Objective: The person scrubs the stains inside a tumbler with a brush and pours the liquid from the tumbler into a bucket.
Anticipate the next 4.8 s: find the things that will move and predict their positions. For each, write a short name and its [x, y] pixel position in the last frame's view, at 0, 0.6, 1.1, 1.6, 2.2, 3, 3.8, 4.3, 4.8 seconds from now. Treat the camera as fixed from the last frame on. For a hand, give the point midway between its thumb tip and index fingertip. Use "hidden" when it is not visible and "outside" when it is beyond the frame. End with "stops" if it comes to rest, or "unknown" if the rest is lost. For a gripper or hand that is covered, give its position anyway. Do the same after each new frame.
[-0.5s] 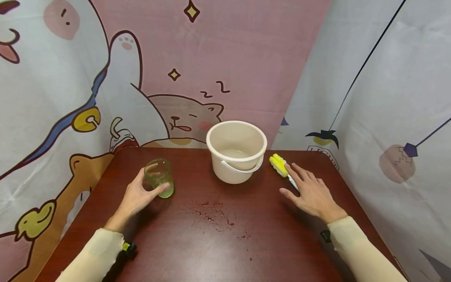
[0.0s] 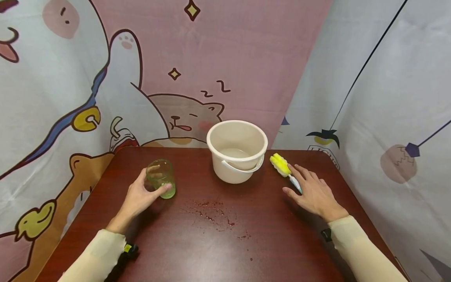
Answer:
green transparent tumbler: [162, 179] [172, 184] [183, 189] [192, 193] [207, 198] [214, 202] stops
yellow sponge brush with teal handle: [289, 175] [289, 175] [289, 175] [289, 175] [289, 176] [289, 176] [291, 171] [295, 161] [294, 155]
left hand: [169, 177] [179, 183] [193, 188] [202, 193] [217, 201] [223, 206] stops
right hand: [292, 177] [293, 178] [294, 181] [297, 182] [299, 185] [303, 185] [303, 177] [306, 168] [303, 161]

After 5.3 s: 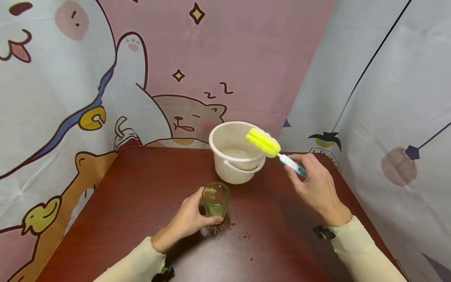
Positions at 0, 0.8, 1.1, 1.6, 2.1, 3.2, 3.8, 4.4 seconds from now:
yellow sponge brush with teal handle: [283, 158] [254, 176] [246, 177] [231, 178] [226, 181] [223, 181] [221, 174] [219, 169]
right hand: [294, 164] [262, 174] [254, 171] [240, 172] [231, 181] [228, 183] [225, 172] [224, 166]

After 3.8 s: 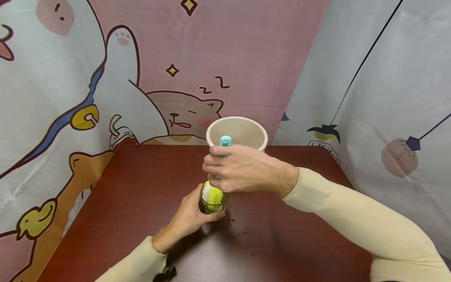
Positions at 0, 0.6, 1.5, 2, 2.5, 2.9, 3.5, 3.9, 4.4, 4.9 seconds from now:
yellow sponge brush with teal handle: [218, 172] [217, 167] [223, 171] [223, 175] [217, 168] [217, 166] [223, 165] [226, 167] [225, 171] [220, 169]
right hand: [222, 170] [221, 164] [232, 178] [231, 175] [223, 167] [222, 163] [231, 165] [237, 170] [229, 175] [229, 169]

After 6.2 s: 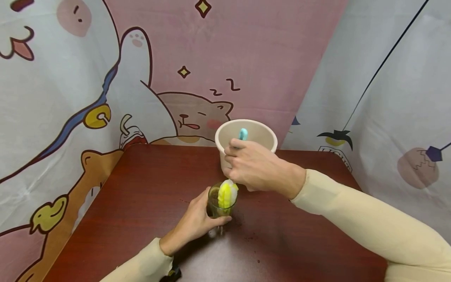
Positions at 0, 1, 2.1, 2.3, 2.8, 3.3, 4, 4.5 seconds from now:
yellow sponge brush with teal handle: [234, 169] [233, 174] [233, 169] [235, 170] [234, 175] [229, 178] [230, 172] [235, 174]
right hand: [241, 169] [237, 178] [241, 172] [243, 172] [244, 178] [237, 180] [238, 175] [246, 178]

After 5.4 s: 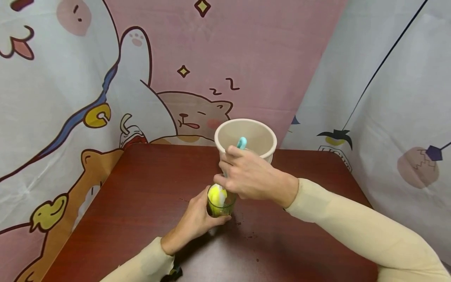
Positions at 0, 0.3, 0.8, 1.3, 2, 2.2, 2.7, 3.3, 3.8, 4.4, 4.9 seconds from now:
right hand: [236, 178] [237, 174] [245, 175] [243, 182] [233, 178] [233, 176] [238, 177] [243, 181] [237, 185] [232, 180] [236, 180]

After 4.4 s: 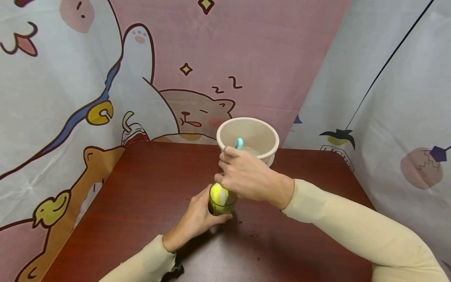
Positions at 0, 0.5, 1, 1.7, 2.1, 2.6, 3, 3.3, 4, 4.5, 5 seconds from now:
yellow sponge brush with teal handle: [228, 174] [230, 174] [229, 182] [232, 181] [233, 178] [240, 174] [235, 172] [234, 170] [238, 169] [240, 172] [235, 174]
right hand: [235, 178] [238, 179] [237, 189] [238, 185] [239, 180] [243, 180] [241, 172] [239, 171] [244, 174] [244, 182] [236, 182]

